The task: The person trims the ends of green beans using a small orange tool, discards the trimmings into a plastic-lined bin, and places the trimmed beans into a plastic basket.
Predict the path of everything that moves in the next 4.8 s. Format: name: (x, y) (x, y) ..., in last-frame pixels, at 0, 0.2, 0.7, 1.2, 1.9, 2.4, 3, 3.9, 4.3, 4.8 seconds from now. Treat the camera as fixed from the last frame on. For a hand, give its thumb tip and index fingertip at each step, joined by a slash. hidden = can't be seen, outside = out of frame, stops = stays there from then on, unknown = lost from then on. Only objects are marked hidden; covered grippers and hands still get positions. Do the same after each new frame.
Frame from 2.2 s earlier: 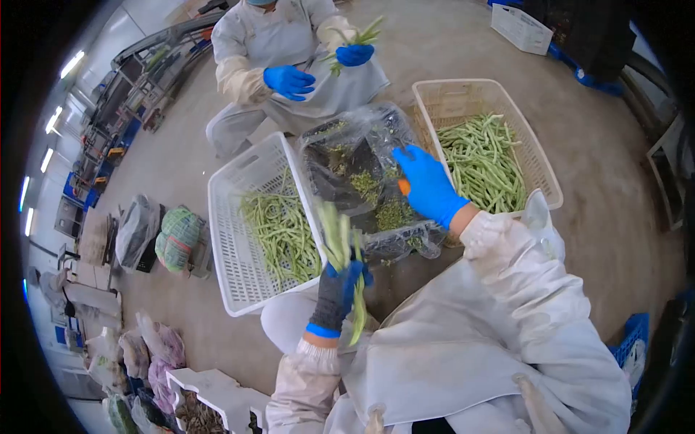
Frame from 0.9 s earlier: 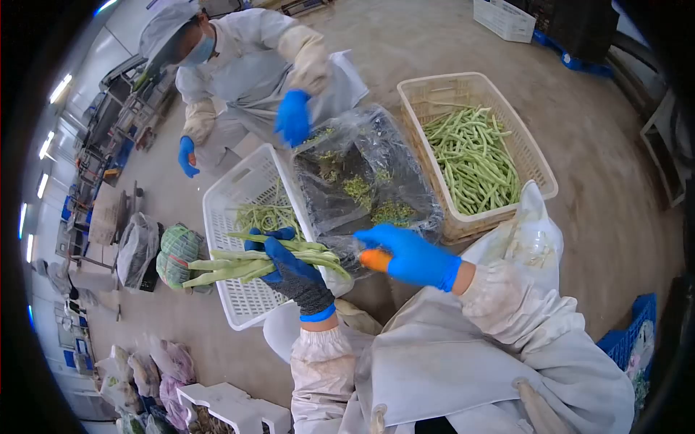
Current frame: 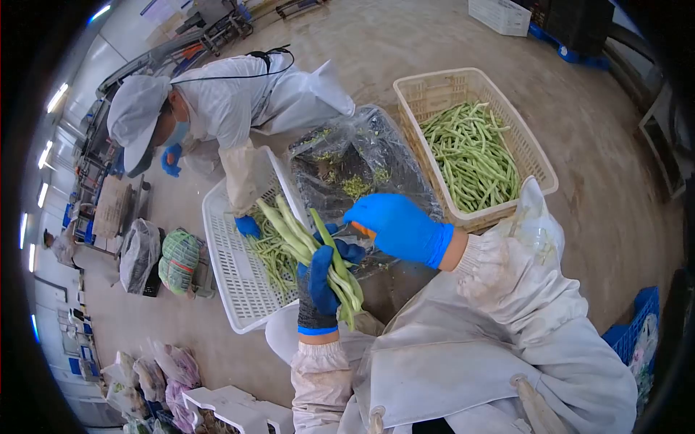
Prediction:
small orange-handled knife: (362, 229) (396, 185) (368, 263) (384, 212) (374, 287) (390, 286) (363, 278) (375, 253) (437, 114) (388, 225)
bunch of green beans: (315, 256) (319, 261) (328, 261) (339, 267) (316, 265) (318, 278) (325, 276) (348, 279) (338, 277) (313, 272)
left hand: (321, 248)/(328, 229) (319, 253)/(326, 229) (325, 250)/(333, 228) (348, 265)/(352, 243) (307, 255)/(302, 234) (297, 260)/(295, 239) (302, 260)/(300, 230) (352, 274)/(360, 246) (335, 296)/(350, 253) (302, 260)/(298, 237)
right hand: (365, 226)/(353, 219) (390, 180)/(382, 166) (368, 260)/(363, 254) (387, 218)/(380, 212) (368, 287)/(366, 276) (388, 278)/(378, 272) (361, 278)/(353, 269) (378, 249)/(377, 246) (436, 112)/(432, 106) (385, 230)/(373, 215)

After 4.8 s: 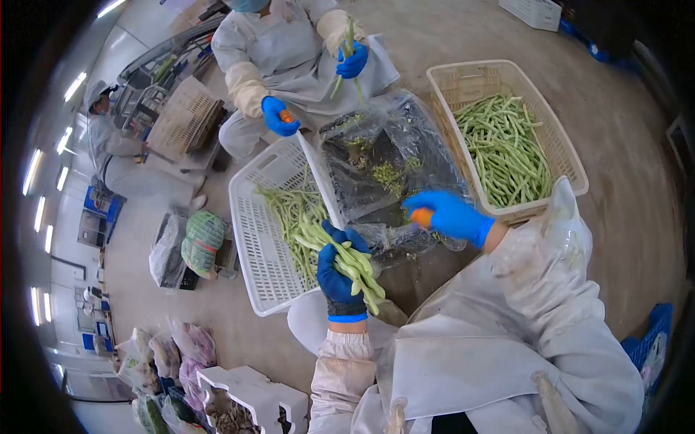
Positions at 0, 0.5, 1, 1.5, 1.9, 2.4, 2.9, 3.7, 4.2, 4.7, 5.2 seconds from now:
small orange-handled knife: (420, 217) (408, 246) (422, 255) (418, 260) (473, 133) (383, 259) (428, 221) (486, 195) (513, 195) (478, 242) (412, 230)
bunch of green beans: (342, 260) (345, 252) (356, 252) (359, 249) (361, 254) (351, 246) (375, 250) (447, 183) (490, 137) hidden hidden
left hand: (332, 248)/(328, 224) (339, 247)/(336, 223) (362, 246)/(355, 224) (362, 246)/(361, 226) (364, 271)/(369, 247) (352, 246)/(351, 221) (378, 252)/(382, 228) (438, 181)/(451, 164) (490, 136)/(494, 127) (320, 161)/(333, 152) (273, 272)/(272, 263)
right hand: (417, 222)/(406, 206) (402, 246)/(388, 231) (415, 257)/(403, 238) (418, 260)/(409, 256) (468, 130)/(462, 126) (379, 255)/(361, 228) (419, 223)/(406, 214) (481, 192)/(471, 173) (507, 192)/(503, 164) (481, 239)/(479, 229) (409, 232)/(404, 214)

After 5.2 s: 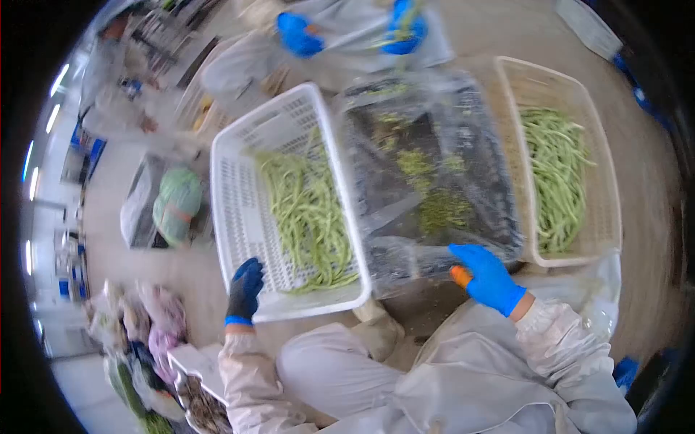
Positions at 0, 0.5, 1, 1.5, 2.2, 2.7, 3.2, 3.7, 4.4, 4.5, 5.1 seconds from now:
small orange-handled knife: (460, 276) (439, 253) (437, 254) (436, 254) (449, 256) (500, 351) (529, 308) (512, 394) (502, 374) (501, 372) (495, 371)
bunch of green beans: hidden hidden (318, 224) (309, 240) (238, 242) (426, 356) (447, 376) (429, 396) (453, 387) (452, 376) (454, 381)
left hand: (261, 276)/(260, 262) (317, 225)/(319, 226) (329, 221)/(318, 228) (315, 244)/(314, 241) (256, 246)/(262, 220) (456, 371)/(455, 320) (473, 388)/(473, 338) (449, 408)/(462, 356) (467, 400)/(483, 366) (464, 392)/(475, 359) (463, 386)/(479, 361)
right hand: (456, 276)/(454, 251) (434, 247)/(437, 230) (433, 249)/(432, 228) (433, 251)/(432, 232) (446, 253)/(447, 229) (495, 352)/(483, 341) (520, 317)/(518, 299) (506, 401)/(502, 383) (492, 376)/(490, 368) (495, 373)/(492, 364) (498, 373)/(489, 365)

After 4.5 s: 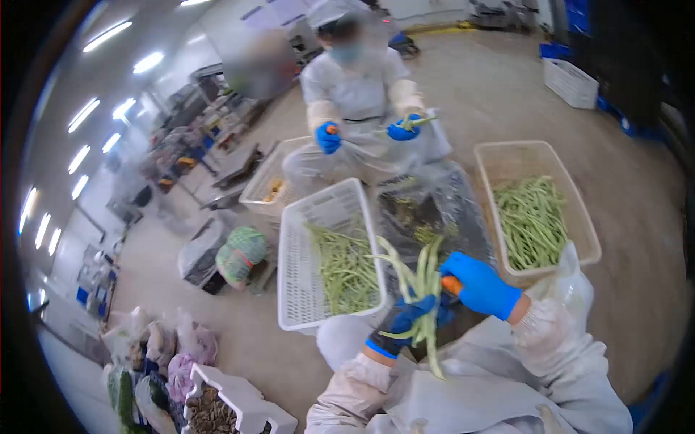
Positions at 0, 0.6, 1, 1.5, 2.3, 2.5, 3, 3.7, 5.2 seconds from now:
small orange-handled knife: (450, 284) (450, 291) (498, 222) (480, 234) (448, 253) (478, 223) (456, 244) hidden (435, 298)
bunch of green beans: (421, 293) (423, 298) (418, 294) (419, 291) (420, 287) (423, 285) (415, 283) (417, 294) (385, 273)
left hand: (429, 299)/(438, 290) (428, 298)/(440, 290) (430, 295)/(439, 280) (428, 295)/(437, 282) (429, 296)/(432, 289) (430, 292)/(431, 288) (422, 293)/(420, 286) (417, 309)/(416, 301) (404, 270)/(394, 258)
right hand: (445, 283)/(441, 276) (452, 292)/(444, 286) (485, 229)/(485, 217) (459, 254)/(450, 246) (449, 254)/(446, 252) (468, 231)/(465, 225) (458, 242)/(447, 232) (451, 264)/(442, 255) (431, 298)/(428, 288)

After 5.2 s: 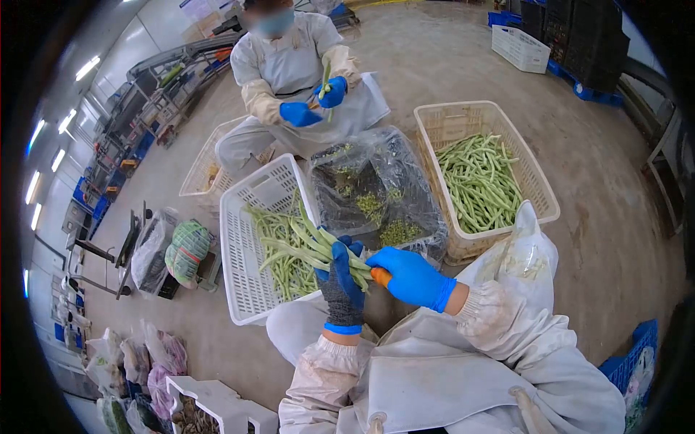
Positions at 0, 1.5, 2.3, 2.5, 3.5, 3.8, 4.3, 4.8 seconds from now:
small orange-handled knife: (379, 276) hidden (396, 260) (393, 283) (391, 265) (403, 254) (401, 264) (414, 262)
bunch of green beans: (319, 253) (319, 263) (330, 266) (333, 261) (345, 255) (358, 256) (359, 259) (372, 265)
left hand: (339, 248)/(329, 235) (313, 252)/(313, 236) (335, 252)/(336, 232) (335, 253)/(338, 232) (365, 253)/(366, 235) (374, 256)/(382, 248) (377, 261)/(385, 250) (383, 269)/(395, 264)
right hand: (374, 276)/(369, 265) (410, 277)/(407, 276) (390, 258)/(387, 243) (384, 286)/(376, 280) (384, 264)/(379, 251) (397, 252)/(389, 241) (398, 265)/(384, 249) (416, 258)/(404, 253)

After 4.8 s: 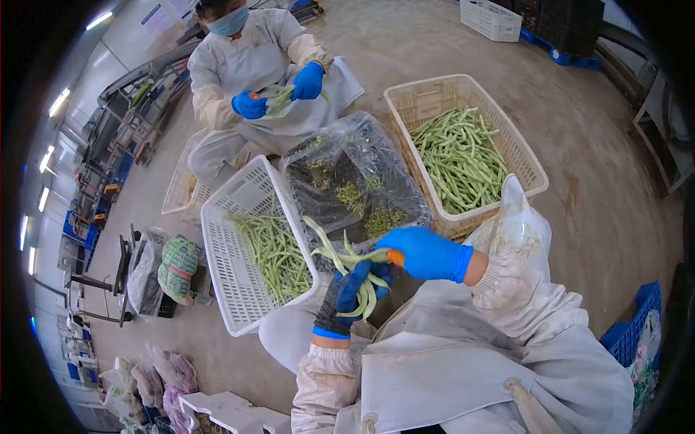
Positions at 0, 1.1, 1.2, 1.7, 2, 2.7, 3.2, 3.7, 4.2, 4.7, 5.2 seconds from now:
small orange-handled knife: (394, 257) (386, 272) (389, 275) (404, 222) (364, 282) (397, 213) (363, 289) (351, 292) (360, 274) (401, 223) (394, 256)
bunch of green beans: (351, 265) (337, 267) (336, 267) (308, 263) (297, 270) (309, 269) (298, 271) (296, 268) (294, 262) (299, 252) (342, 253)
left hand: (363, 267)/(376, 260) (349, 262)/(357, 249) (345, 260)/(355, 249) (321, 255)/(331, 241) (300, 251)/(305, 234) (317, 255)/(325, 240) (306, 248)/(296, 233) (300, 245)/(290, 231) (299, 248)/(293, 233) (307, 239)/(312, 227) (359, 250)/(361, 240)
right hand: (395, 253)/(383, 249) (386, 270)/(379, 264) (388, 268)/(383, 263) (399, 215)/(394, 200) (356, 282)/(353, 283) (390, 217)/(385, 207) (358, 290)/(354, 296) (357, 291)/(353, 287) (363, 277)/(362, 273) (392, 220)/(386, 216) (396, 254)/(396, 252)

